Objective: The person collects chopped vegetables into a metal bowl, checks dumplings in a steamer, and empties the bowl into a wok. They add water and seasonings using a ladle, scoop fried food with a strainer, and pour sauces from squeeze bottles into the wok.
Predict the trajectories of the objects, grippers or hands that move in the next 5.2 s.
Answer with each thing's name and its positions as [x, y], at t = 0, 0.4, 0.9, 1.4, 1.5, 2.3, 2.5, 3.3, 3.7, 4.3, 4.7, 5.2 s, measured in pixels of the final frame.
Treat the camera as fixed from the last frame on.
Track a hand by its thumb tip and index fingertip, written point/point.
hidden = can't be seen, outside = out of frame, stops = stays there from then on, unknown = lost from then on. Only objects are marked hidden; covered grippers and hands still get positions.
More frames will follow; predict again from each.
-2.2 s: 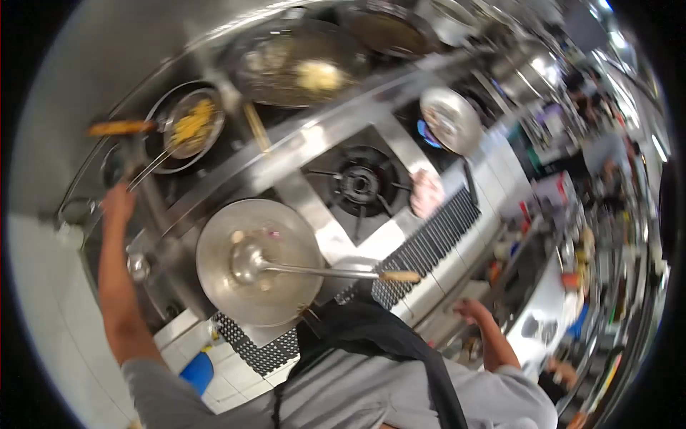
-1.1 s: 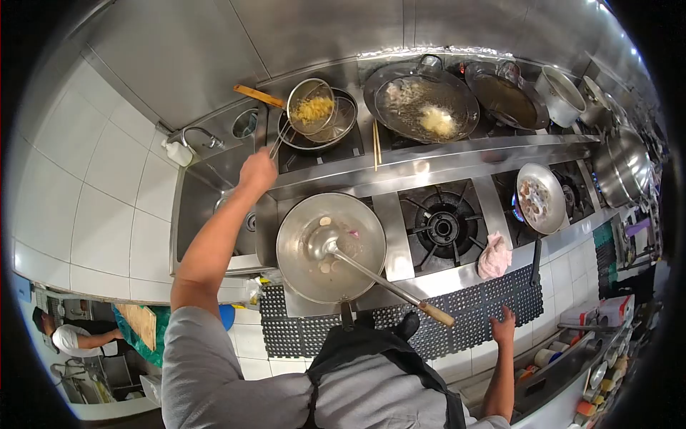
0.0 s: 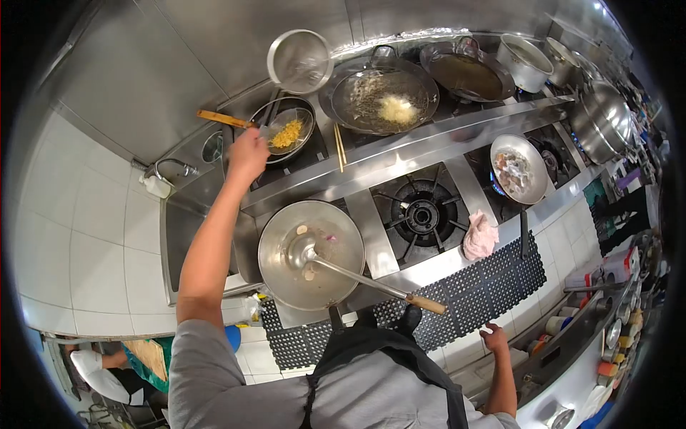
metal mesh skimmer: [297, 65] [365, 105] [385, 95] [355, 85] [341, 85] [277, 131] stops
pale fried meat pieces: [397, 108] [397, 108] [403, 91] [372, 78] [357, 75] [284, 133] stops
left hand: [263, 141]/[262, 143] [338, 133]/[338, 137] [357, 130]/[361, 133] [322, 137]/[326, 139] [308, 141]/[312, 143] [184, 184]/[211, 179] [249, 271]/[273, 284] [285, 393]/[285, 387] [266, 389]/[268, 384] [170, 198]/[178, 197] [176, 181]/[180, 173] [168, 197]/[176, 194]
right hand: [481, 333]/[488, 327] [474, 349]/[481, 344] [477, 357]/[483, 352] [479, 348]/[485, 342] [478, 347]/[484, 342] [461, 318]/[464, 314] [468, 283]/[471, 278] [470, 260]/[470, 253] [468, 267]/[461, 265] [405, 410]/[402, 412] [383, 428]/outside [351, 421]/[353, 420]

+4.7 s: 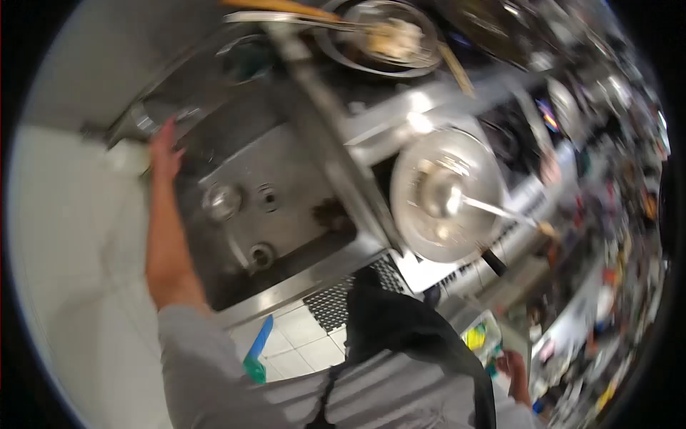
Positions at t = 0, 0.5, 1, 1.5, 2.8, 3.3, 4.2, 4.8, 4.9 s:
steel ladle with wooden handle: [488, 208] [488, 208] [488, 208] [488, 208] [516, 223] [483, 248] [577, 241] [563, 253] [566, 247]
pink cloth: [550, 167] [550, 167] [550, 167] [550, 167] [550, 167] [550, 167] [550, 167] [584, 179] [593, 169]
left hand: [169, 133]/[172, 119] [161, 165]/[170, 157] [386, 358]/[387, 350] [433, 376]/[432, 364] [569, 246]/[566, 243] [541, 293]/[536, 295] [578, 216]/[575, 211] [589, 179]/[591, 176] [597, 167]/[599, 163]
right hand: [506, 350]/[502, 353] [485, 355]/[483, 354] [438, 338]/[436, 334] [402, 393]/[400, 391] [506, 325]/[503, 322] [541, 294]/[539, 294] [576, 246]/[575, 250] [567, 277]/[564, 278] [571, 271]/[568, 272]

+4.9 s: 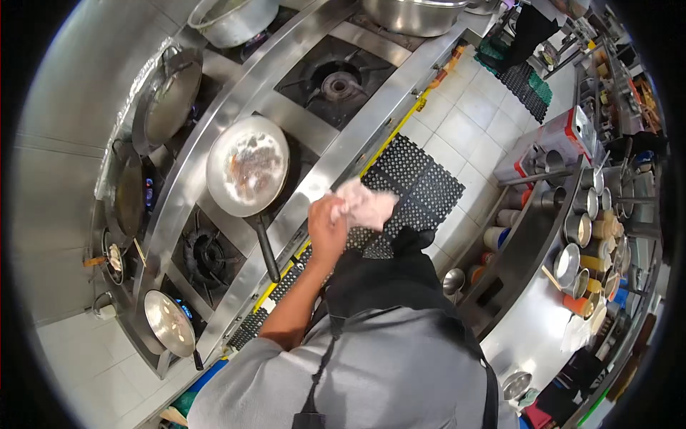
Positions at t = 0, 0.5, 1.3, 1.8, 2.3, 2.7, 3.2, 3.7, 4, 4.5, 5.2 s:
steel ladle with wooden handle: [453, 287] [482, 261] [469, 289] [512, 248] [548, 250] [549, 254] [544, 247] [552, 255] [557, 253] stops
pink cloth: [364, 205] [346, 121] hidden hidden hidden hidden hidden hidden hidden hidden hidden
small metal spoon: hidden hidden [602, 169] [616, 177] [618, 188] [610, 194] [605, 193] [601, 184] [603, 178] [605, 191] [597, 181]
left hand: [339, 213]/[340, 203] [352, 133]/[344, 122] [609, 155]/[604, 157] [615, 172]/[614, 172] [617, 175]/[617, 177] [609, 187]/[609, 190] [609, 184]/[607, 187] [606, 169]/[603, 172] [608, 165]/[605, 168] [609, 182]/[606, 185] [603, 169]/[600, 172]
right hand: [446, 334]/[442, 335] [471, 302]/[466, 306] [485, 286]/[483, 286] [531, 251]/[527, 252] [590, 249]/[579, 246] [611, 226]/[597, 230] [608, 214]/[593, 220] [609, 221]/[596, 225] stops

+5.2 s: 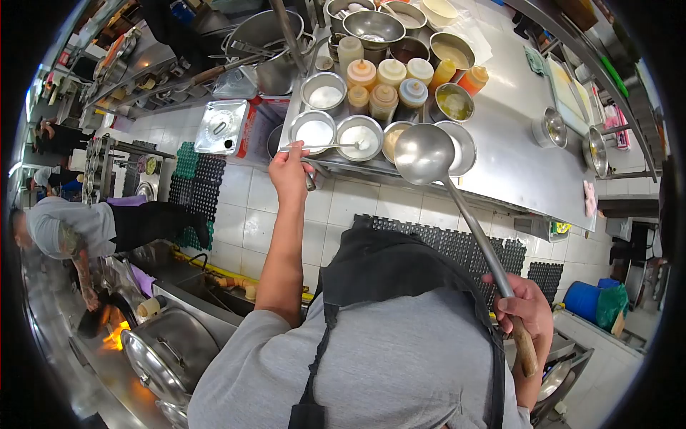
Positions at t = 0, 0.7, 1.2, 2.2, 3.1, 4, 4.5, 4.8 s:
steel ladle with wooden handle: [472, 221] [465, 219] [465, 216] [513, 244] [496, 234] [499, 237] [481, 230] [484, 229]
small metal spoon: [324, 147] [333, 139] [327, 129] [386, 138] [391, 138] [374, 137] [343, 133] [345, 141]
left hand: [298, 144]/[302, 143] [315, 134]/[318, 134] [304, 128]/[308, 125] [373, 130]/[374, 129] [382, 134]/[382, 132] [355, 128]/[357, 129] [329, 132]/[330, 128] [331, 138]/[332, 136]
right hand: [503, 306]/[489, 280] [496, 301]/[482, 274] [493, 290]/[478, 267] [522, 321]/[512, 296] [513, 301]/[498, 276] [514, 304]/[502, 280] [505, 301]/[490, 277] [509, 300]/[492, 275]

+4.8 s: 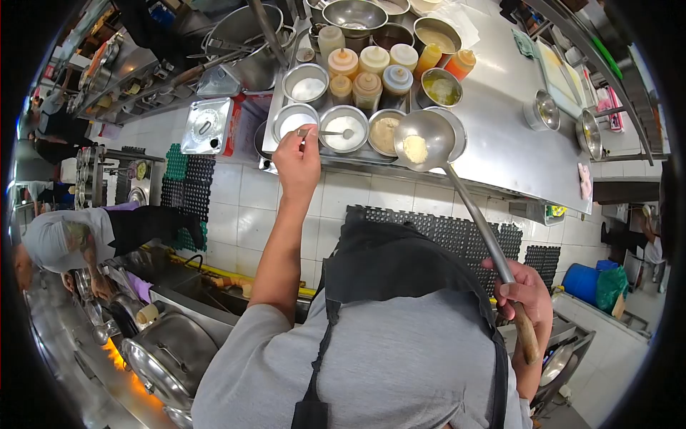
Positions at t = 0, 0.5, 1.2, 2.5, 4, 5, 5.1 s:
steel ladle with wooden handle: [477, 218] [478, 219] [480, 217] [537, 294] [556, 376] stops
small metal spoon: [328, 133] [311, 133] [290, 127] hidden hidden hidden hidden
squeeze bottle of dark sauce: [396, 86] [396, 86] [396, 86] [453, 72] [588, 287] [593, 308] [591, 312]
left hand: [313, 131]/[314, 128] [284, 133]/[287, 130] [275, 112]/[264, 124] [478, 97]/[481, 43] [586, 303]/[592, 294] [591, 318]/[593, 314] [591, 321]/[592, 319]
right hand: [506, 291]/[488, 265] [504, 292]/[488, 267] [506, 291]/[489, 267] [522, 330]/[519, 310] [553, 374]/[550, 376] [559, 366]/[555, 370] [558, 365]/[554, 369]

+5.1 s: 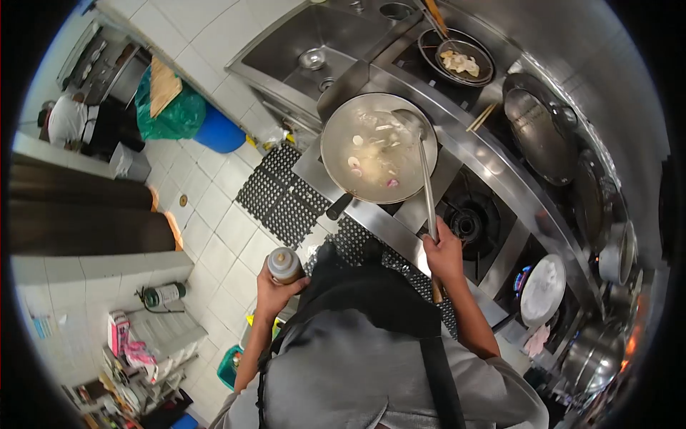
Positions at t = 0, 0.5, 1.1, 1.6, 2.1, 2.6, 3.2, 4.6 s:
steel ladle with wooden handle: [428, 191] [393, 210] [391, 212] [395, 215] [403, 210] [406, 210] [406, 210] [414, 211]
squeeze bottle of dark sauce: [284, 267] [298, 191] [326, 152] [322, 152] [321, 164] [320, 206] [340, 218] [296, 191]
left hand: [307, 281]/[288, 259] [307, 214]/[297, 186] [318, 172]/[320, 146] [314, 168]/[317, 147] [325, 182]/[321, 155] [322, 229]/[325, 199] [342, 243]/[348, 213] [306, 204]/[311, 183]
right hand: [427, 236]/[432, 221] [393, 245]/[390, 238] [395, 246]/[385, 237] [400, 243]/[388, 235] [404, 240]/[395, 232] [400, 238]/[400, 235] [398, 242]/[397, 230] [402, 253]/[411, 239]

